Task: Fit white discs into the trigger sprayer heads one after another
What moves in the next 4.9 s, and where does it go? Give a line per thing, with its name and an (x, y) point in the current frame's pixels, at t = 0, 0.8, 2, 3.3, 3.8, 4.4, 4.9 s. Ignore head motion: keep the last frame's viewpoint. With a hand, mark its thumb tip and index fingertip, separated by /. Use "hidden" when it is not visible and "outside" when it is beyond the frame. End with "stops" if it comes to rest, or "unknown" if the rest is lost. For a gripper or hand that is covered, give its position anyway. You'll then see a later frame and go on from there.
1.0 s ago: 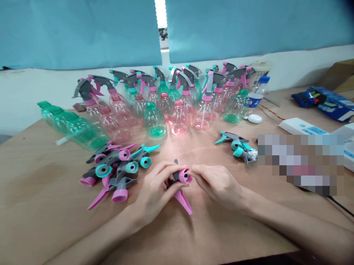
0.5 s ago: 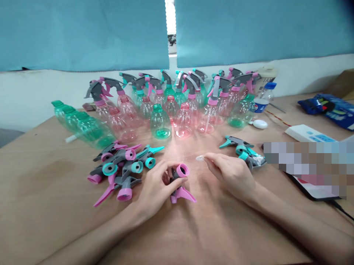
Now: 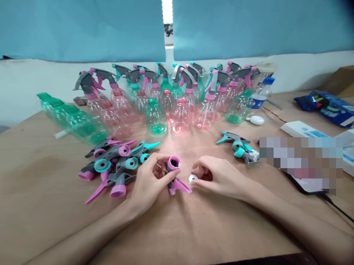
small white disc: (193, 178) (196, 166) (175, 169) (176, 171) (175, 168) (175, 168) (177, 171)
left hand: (177, 170)/(173, 162) (179, 176)/(181, 162) (174, 174)/(179, 158) (176, 175)/(180, 167) (176, 174)/(178, 164) (176, 174)/(180, 162) (177, 178)/(180, 168)
right hand: (194, 182)/(196, 175) (195, 164)/(195, 168) (175, 165)/(168, 158) (192, 166)/(196, 169) (183, 170)/(191, 171) (185, 165)/(191, 171) (187, 166)/(193, 176)

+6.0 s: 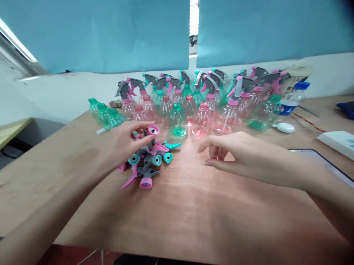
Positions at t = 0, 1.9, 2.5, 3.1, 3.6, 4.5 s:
teal and grey trigger sprayer head: (254, 141) (254, 141) (260, 148) (213, 157) (207, 161) (210, 164)
left hand: (156, 135)/(155, 127) (205, 154)/(201, 145) (245, 147)/(261, 152) (211, 156)/(210, 148) (208, 159)/(204, 151) (210, 161)/(211, 152)
right hand: (212, 161)/(201, 156) (265, 146)/(246, 135) (281, 129)/(263, 121) (229, 148)/(220, 147) (221, 166)/(222, 169) (222, 152)/(211, 156)

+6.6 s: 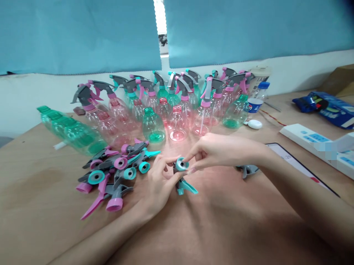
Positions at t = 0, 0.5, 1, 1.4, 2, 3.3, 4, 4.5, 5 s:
small white disc: (182, 164) (183, 165) (182, 164) (181, 165) (184, 167) (189, 147) (186, 145) (183, 160) (184, 179)
right hand: (192, 174)/(185, 171) (188, 164)/(182, 166) (184, 166)/(182, 164) (184, 167)/(183, 163) (185, 169)/(185, 165) (189, 144)/(193, 143) (183, 150)/(179, 145) (181, 161)/(188, 162) (183, 146)/(189, 148)

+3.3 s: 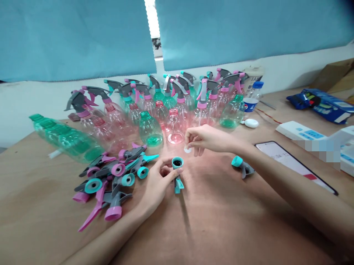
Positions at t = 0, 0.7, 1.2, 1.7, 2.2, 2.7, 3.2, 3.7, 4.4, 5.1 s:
teal and grey trigger sprayer head: (178, 172) (178, 176) (179, 179) (177, 175) (174, 171) (177, 175) (179, 178) (179, 178) (179, 181) (181, 181)
small white disc: (188, 149) (184, 148) (181, 164) (183, 183) (185, 186) (183, 154) (178, 164) (180, 168) (180, 170) (183, 171)
left hand: (182, 169)/(178, 162) (182, 173)/(176, 163) (182, 174)/(177, 163) (179, 171)/(174, 161) (175, 168)/(170, 160) (179, 171)/(175, 161) (181, 174)/(177, 161) (181, 175)/(177, 162) (181, 176)/(180, 165) (183, 176)/(184, 167)
right hand: (187, 147)/(190, 145) (181, 153)/(177, 149) (179, 166)/(186, 166) (181, 150)/(187, 151) (184, 194)/(185, 183) (186, 157)/(187, 155) (181, 162)/(181, 164) (181, 160)/(179, 161) (189, 169)/(177, 163) (190, 168)/(184, 171)

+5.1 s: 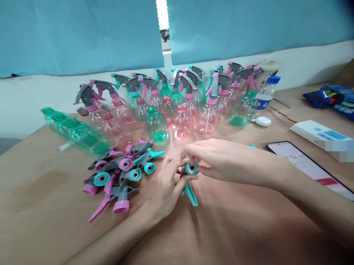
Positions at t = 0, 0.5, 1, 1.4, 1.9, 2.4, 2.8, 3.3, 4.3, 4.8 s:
teal and grey trigger sprayer head: (189, 178) (190, 179) (189, 180) (185, 186) (105, 162) (130, 157) stops
teal and grey trigger sprayer head: (253, 146) (253, 146) (253, 146) (253, 146) (253, 146) (253, 146) (253, 146) (271, 166) (189, 182) (183, 178)
small white disc: (192, 168) (192, 168) (192, 170) (188, 174) hidden hidden hidden hidden hidden hidden
left hand: (191, 173)/(193, 164) (191, 174)/(191, 164) (193, 174)/(192, 165) (194, 185)/(189, 169) (120, 162)/(120, 151) (126, 160)/(133, 150) (208, 170)/(208, 156) (239, 164)/(238, 157) (193, 180)/(189, 170) (192, 183)/(193, 172)
right hand: (200, 165)/(193, 167) (195, 164)/(183, 158) (196, 165)/(189, 169) (196, 158)/(187, 150) (183, 172)/(182, 156) (226, 165)/(222, 157) (257, 175)/(253, 157) (243, 178)/(245, 161) (197, 195)/(198, 168) (194, 200)/(192, 177)

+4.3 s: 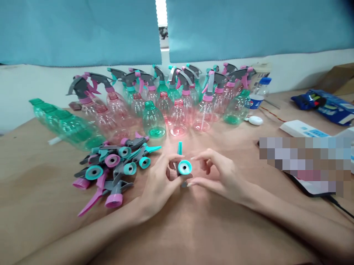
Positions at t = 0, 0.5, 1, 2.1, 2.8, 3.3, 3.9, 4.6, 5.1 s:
teal and grey trigger sprayer head: (183, 169) (181, 169) (185, 170) (187, 172) (187, 173) (187, 173) (189, 174) (181, 164) (181, 164)
small white disc: (185, 168) (186, 170) (189, 174) (191, 178) (191, 179) (191, 180) (194, 179) (196, 167) (199, 164)
left hand: (188, 174)/(184, 164) (187, 177)/(188, 166) (189, 179)/(191, 172) (192, 183)/(197, 176) (192, 183)/(197, 175) (193, 184)/(198, 177) (192, 183)/(198, 175) (181, 171)/(184, 161) (181, 172)/(185, 161)
right hand: (192, 187)/(193, 161) (188, 192)/(187, 170) (192, 184)/(191, 175) (198, 181)/(193, 178) (198, 179)/(194, 178) (198, 182)/(192, 183) (204, 182)/(195, 182) (199, 172)/(196, 173) (202, 169)/(198, 159)

